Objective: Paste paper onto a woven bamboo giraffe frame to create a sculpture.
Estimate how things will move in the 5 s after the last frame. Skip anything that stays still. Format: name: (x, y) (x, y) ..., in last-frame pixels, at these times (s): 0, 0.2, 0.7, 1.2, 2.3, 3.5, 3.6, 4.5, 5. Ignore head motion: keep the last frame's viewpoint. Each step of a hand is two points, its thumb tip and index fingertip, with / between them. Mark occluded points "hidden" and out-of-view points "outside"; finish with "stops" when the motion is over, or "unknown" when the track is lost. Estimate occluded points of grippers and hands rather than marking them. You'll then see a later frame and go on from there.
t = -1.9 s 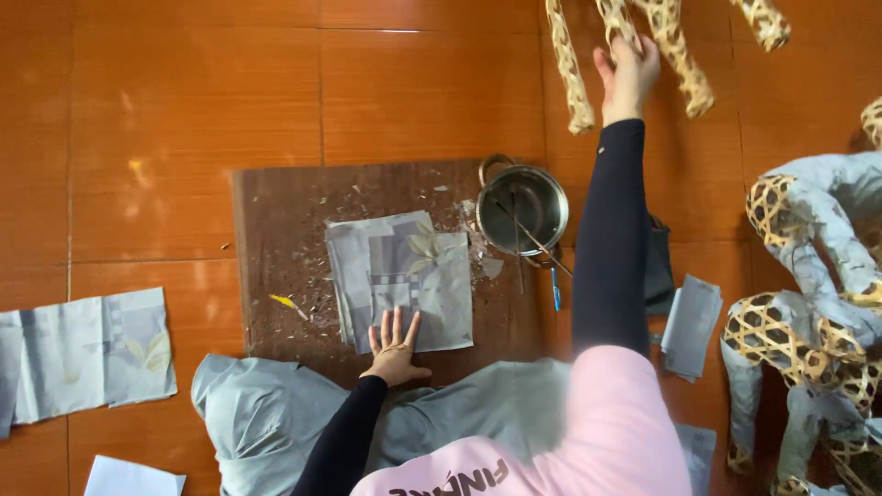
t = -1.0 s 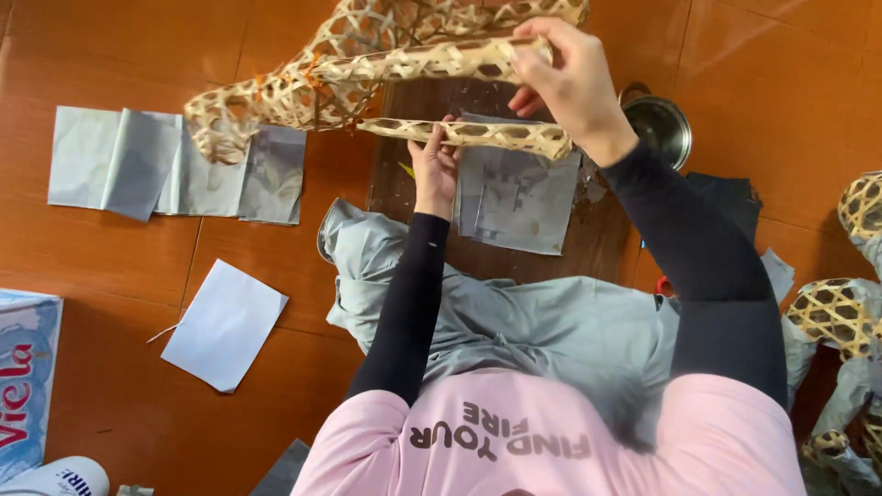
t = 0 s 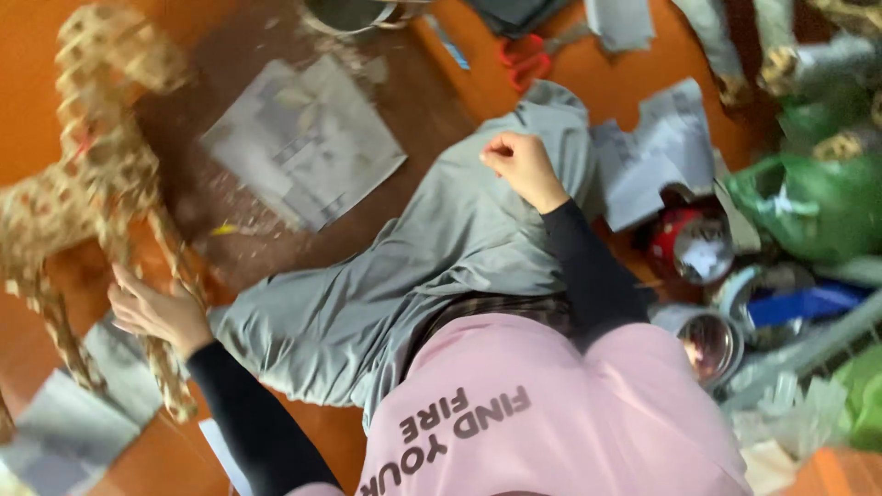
woven bamboo giraffe frame: (76, 200) (96, 198) stops
notched gray paper with filmstrip pattern: (659, 152) (659, 152) (719, 151) (703, 137) (309, 153) (253, 165) (261, 159) (286, 131) (284, 128)
left hand: (178, 279)/(123, 264) (336, 255)/(334, 248) (449, 235)/(451, 237) (437, 237)/(439, 236) (294, 221)/(283, 203) (266, 207)/(252, 199) (269, 205)/(259, 197) (286, 191)/(275, 178) (283, 181)/(277, 172)
right hand: (484, 153)/(487, 156) (568, 102)/(567, 111) (633, 167)/(654, 157) (656, 147)/(660, 143) (405, 183)/(397, 175) (395, 115)/(371, 103) (392, 110)/(369, 96) (376, 9)/outside outside

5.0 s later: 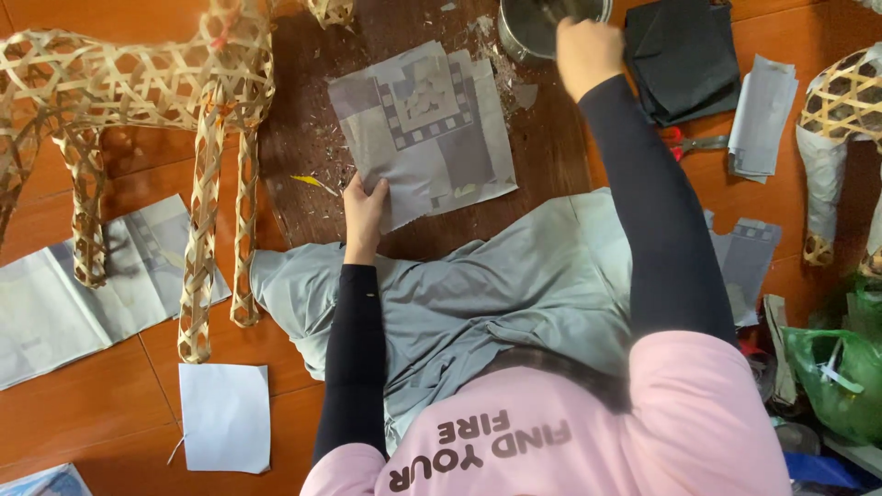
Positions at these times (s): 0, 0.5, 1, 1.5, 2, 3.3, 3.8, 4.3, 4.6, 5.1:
notched gray paper with filmstrip pattern: (409, 131) (417, 131) (412, 134) (422, 152) (421, 147) (418, 140) (413, 127) (414, 126) (418, 134) (424, 130)
pair of glue applicator sticks: (554, 14) (549, 111) (451, 114) (482, 227) (459, 186) (498, 139) (610, 89) (544, 45) (531, 107) (375, 143)
left hand: (385, 180)/(382, 168) (390, 177)/(376, 182) (389, 182)/(381, 181) (391, 185)/(382, 186) (390, 186)/(384, 180) (389, 188)/(384, 179) (387, 184)/(383, 178) (380, 184)/(380, 175) (388, 186)/(388, 174) (392, 190)/(394, 185)
right hand: (579, 30)/(584, 29) (579, 165)/(570, 157) (488, 172)/(477, 136) (529, 274)/(517, 244) (498, 243)/(491, 211) (525, 171)/(523, 175) (620, 128)/(627, 118) (569, 73)/(568, 65) (567, 169)/(550, 154) (432, 186)/(405, 157)

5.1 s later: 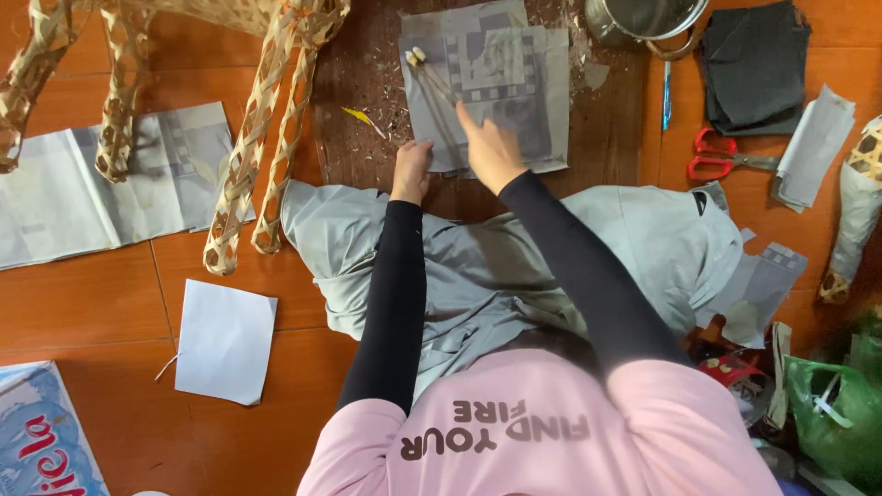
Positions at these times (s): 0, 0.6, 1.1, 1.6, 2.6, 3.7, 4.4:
notched gray paper with filmstrip pattern: (475, 85) (473, 98) (468, 95) (469, 91) (468, 97) (459, 91) (455, 88)
pair of glue applicator sticks: (436, 81) (456, 181) (502, 129) (459, 88) (462, 162) (544, 66) (635, 33)
left hand: (430, 141)/(433, 136) (411, 128)/(421, 127) (407, 132)/(419, 128) (411, 130)/(422, 126) (409, 131)/(418, 127) (404, 138)/(409, 133) (411, 124)/(412, 125)
right hand: (481, 139)/(462, 103) (490, 231)/(481, 200) (511, 186)/(512, 167) (480, 130)/(478, 113) (500, 207)/(491, 177) (556, 124)/(559, 100) (597, 114)/(556, 115)

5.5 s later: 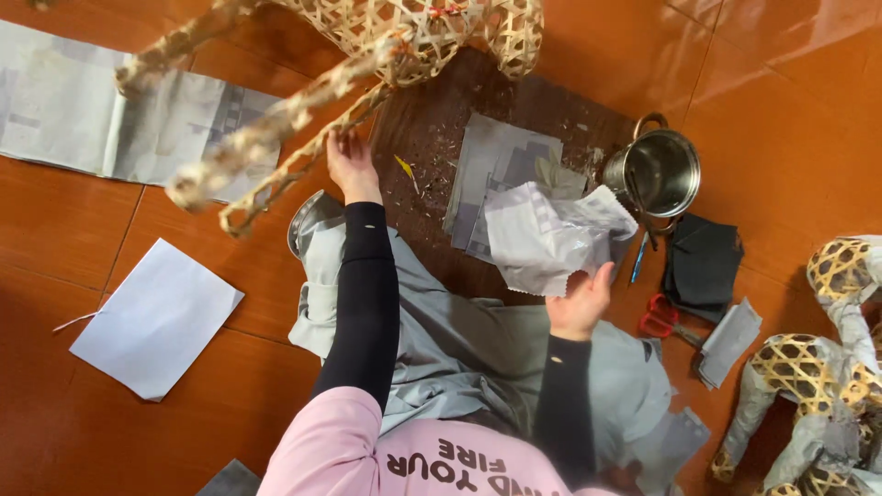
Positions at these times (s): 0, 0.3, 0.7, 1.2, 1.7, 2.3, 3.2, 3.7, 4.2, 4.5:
woven bamboo giraffe frame: (379, 28) (349, 18) (394, 147) (700, 323) (603, 241) (604, 241) (606, 224) (639, 236) (621, 235) (602, 231)
notched gray paper with filmstrip pattern: (554, 237) (561, 240) (595, 229) (546, 215) (546, 232) (519, 248) (542, 225) (548, 228) (529, 238) (514, 235)
left hand: (327, 130)/(333, 129) (334, 90)/(330, 81) (376, 174)/(367, 162) (475, 292)/(475, 261) (490, 200)/(486, 181) (453, 183)/(447, 186) (474, 186)/(455, 187) (535, 171)/(541, 133) (551, 177)/(558, 142) (456, 227)/(462, 183)
right hand: (614, 262)/(582, 237) (618, 266)/(581, 243) (571, 276)/(553, 249) (492, 279)/(491, 254) (489, 306)/(493, 237) (588, 249)/(588, 265) (534, 252)/(550, 217) (512, 256)/(536, 201) (501, 253)/(542, 200) (502, 257)/(540, 199)

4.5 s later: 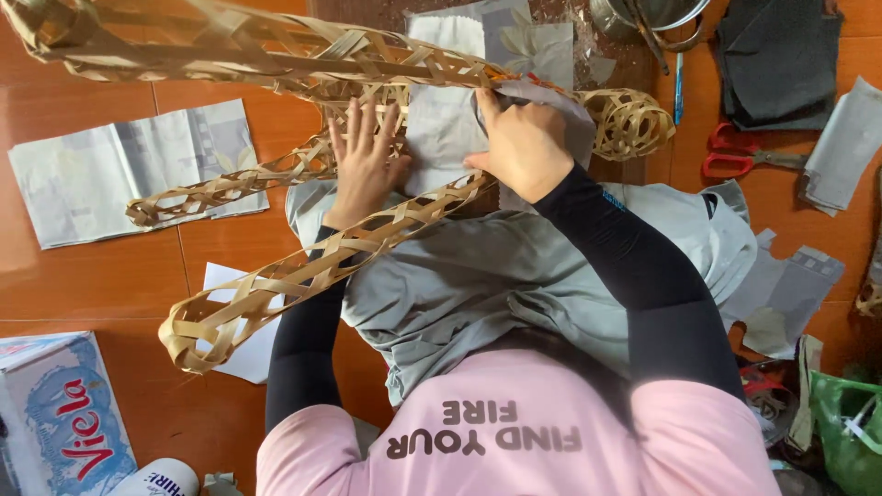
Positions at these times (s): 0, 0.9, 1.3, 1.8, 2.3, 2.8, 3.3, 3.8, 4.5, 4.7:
woven bamboo giraffe frame: (386, 124) (371, 100) (373, 96) (383, 101) (385, 103) (377, 103) (375, 100) (353, 99) (392, 128) (395, 130)
notched gray paper with filmstrip pattern: (475, 138) (485, 112) (484, 86) (478, 66) (463, 75) (454, 78) (453, 75) (435, 90) (491, 159) (497, 159)
left hand: (416, 153)/(397, 103) (465, 86)/(463, 83) (437, 48)/(439, 44) (450, 139)/(457, 98) (490, 138)/(471, 101) (441, 141)/(446, 142) (448, 139)/(462, 145) (320, 182)/(317, 188) (507, 150)/(511, 117) (506, 159)/(501, 122)
right hand: (468, 167)/(485, 83) (477, 146)/(475, 78) (475, 127)/(495, 51) (503, 37)/outside (501, 32)/(519, 21) (501, 30)/(514, 25) (489, 48)/(502, 4) (479, 78)/(496, 20) (551, 130)/(584, 94) (550, 106)/(553, 112)

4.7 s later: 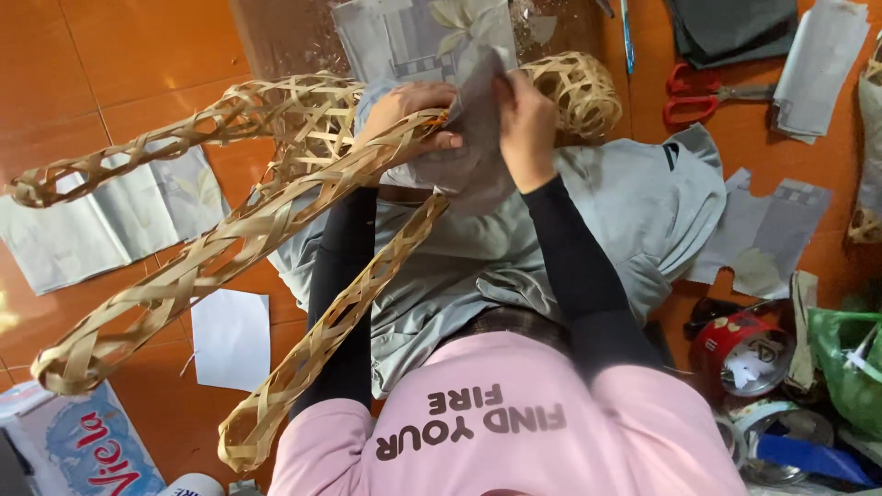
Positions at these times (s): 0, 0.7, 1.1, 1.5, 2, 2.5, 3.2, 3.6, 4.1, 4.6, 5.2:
woven bamboo giraffe frame: (345, 131) (343, 133) (344, 133) (371, 108) (324, 89) (349, 97) (161, 96) (194, 63) (199, 22) outside outside
notched gray paper with filmstrip pattern: (455, 145) (438, 146) (446, 146) (414, 90) (348, 51) (377, 62) (222, 70) (155, 74) (160, 30) outside outside
pair of glue applicator sticks: (605, 7) (605, 7) (605, 7) (605, 7) (605, 7) (605, 7) (605, 7) (605, 7) (605, 7) (605, 7) outside
gray paper with leaf print: (448, 41) (448, 41) (448, 41) (448, 41) (448, 41) (448, 41) (448, 41) (448, 41) (448, 41) (448, 41) (479, 74)
left hand: (462, 143)/(452, 105) (465, 138)/(438, 50) (460, 126)/(461, 92) (392, 48)/(410, 25) (181, 53)/outside (231, 61)/(295, 2) (38, 77)/(72, 3) (62, 155)/(67, 102) (205, 154)/(223, 137) (414, 140)/(403, 123) (435, 141)/(426, 140)
right hand: (499, 81)/(504, 86) (455, 146)/(443, 93) (510, 42)/(476, 37) (415, 149)/(428, 79) (404, 172)/(406, 116) (452, 150)/(437, 126) (378, 188)/(370, 127) (409, 241)/(381, 211) (343, 147)/(322, 153) (474, 144)/(465, 138) outside

